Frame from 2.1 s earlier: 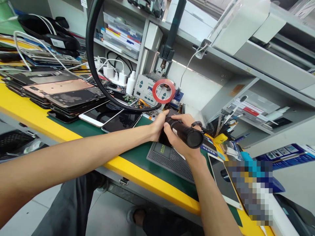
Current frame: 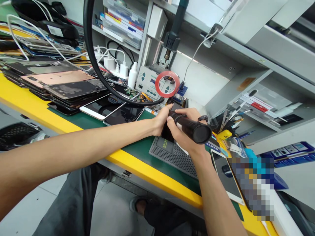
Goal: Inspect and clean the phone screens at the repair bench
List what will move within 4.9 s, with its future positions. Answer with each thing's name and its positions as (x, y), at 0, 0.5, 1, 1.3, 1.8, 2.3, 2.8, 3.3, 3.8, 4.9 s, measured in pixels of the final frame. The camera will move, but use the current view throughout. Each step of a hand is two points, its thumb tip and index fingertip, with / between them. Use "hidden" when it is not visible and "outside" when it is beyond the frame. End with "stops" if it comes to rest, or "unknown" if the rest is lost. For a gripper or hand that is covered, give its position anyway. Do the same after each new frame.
black smartphone: (168, 127) (169, 126) (169, 127) (170, 126) (172, 123) (173, 120) (174, 125) (177, 124) (167, 108) (174, 115)
black flashlight: (191, 128) (192, 128) (193, 127) (197, 123) (196, 120) (195, 119) (201, 120) (222, 121) (196, 114) (191, 99)
left hand: (174, 106)/(178, 118) (174, 105)/(178, 118) (175, 106)/(179, 118) (175, 106)/(181, 119) (177, 106)/(181, 117) (179, 106)/(186, 116) (180, 107)/(188, 120) (180, 105)/(187, 121) (163, 89)/(177, 101) (173, 94)/(185, 110)
right hand: (171, 119)/(176, 114) (171, 119)/(176, 114) (172, 119)/(176, 114) (174, 117)/(177, 113) (173, 120)/(175, 117) (174, 127)/(173, 122) (183, 130)/(188, 129) (208, 121)/(210, 126) (185, 115)/(187, 119) (184, 136)/(185, 135)

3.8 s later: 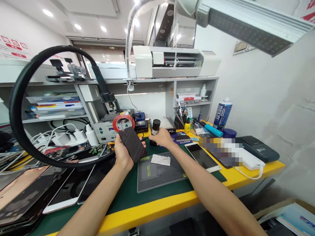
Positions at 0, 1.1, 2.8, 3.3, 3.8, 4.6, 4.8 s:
black smartphone: (132, 144) (139, 146) (135, 149) (138, 149) (137, 147) (138, 148) (141, 149)
black flashlight: (155, 132) (145, 126) stops
small white cleaning wipe: (161, 160) (161, 160) (156, 147) (157, 151) (155, 145) (157, 145) (158, 146)
left hand: (119, 135)/(137, 134) (128, 133)/(144, 137) (126, 134)/(140, 140) (128, 135)/(142, 141) (126, 134)/(143, 138) (129, 132)/(146, 139) (131, 133)/(147, 138)
right hand: (151, 137)/(154, 138) (158, 154)/(161, 151) (160, 147)/(161, 145) (160, 150)/(156, 149) (156, 148)/(158, 146) (158, 142)/(159, 140) (157, 143)/(159, 140)

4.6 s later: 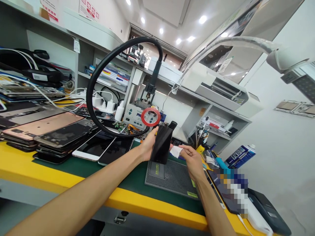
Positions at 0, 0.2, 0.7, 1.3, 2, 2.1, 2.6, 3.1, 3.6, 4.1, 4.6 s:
black smartphone: (162, 145) (163, 147) (164, 148) (164, 150) (164, 152) (163, 150) (161, 151) (162, 151) (162, 151) (162, 149) (159, 144)
small white cleaning wipe: (176, 151) (176, 152) (176, 151) (175, 156) (174, 159) (175, 158) (175, 149) (165, 155) (165, 153) (161, 159) (156, 158)
left hand: (160, 127)/(172, 141) (162, 128)/(173, 140) (162, 129)/(173, 143) (164, 131)/(173, 145) (166, 133)/(172, 150) (164, 132)/(171, 149) (162, 133)/(171, 146) (162, 133)/(166, 144) (163, 133)/(170, 147) (160, 132)/(169, 145) (153, 128)/(166, 137)
right hand: (179, 149)/(178, 147) (178, 149)/(178, 148) (177, 149)/(175, 150) (178, 150)/(174, 149) (174, 151)/(173, 149) (174, 151)/(173, 151) (177, 147)/(177, 145) (166, 153)/(167, 154) (166, 151)/(169, 155) (161, 158)/(168, 163) (155, 156)/(160, 165)

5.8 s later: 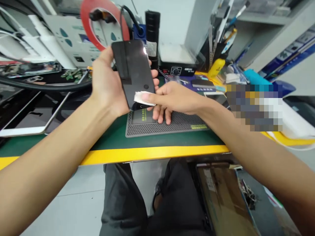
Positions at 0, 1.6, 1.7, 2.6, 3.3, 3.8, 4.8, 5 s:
black smartphone: (134, 73) hidden (154, 91) (145, 92) (145, 79) (145, 67) (150, 91) (151, 90)
small white cleaning wipe: (143, 98) (152, 65) (154, 59) (150, 87) (149, 89) (151, 86) (153, 88) (153, 89)
right hand: (139, 98)/(151, 112) (149, 59)/(163, 86) (152, 57)/(165, 84) (144, 84)/(148, 76) (145, 86)/(145, 77) (149, 80)/(145, 74) (149, 88)/(155, 85) (151, 89)/(154, 89)

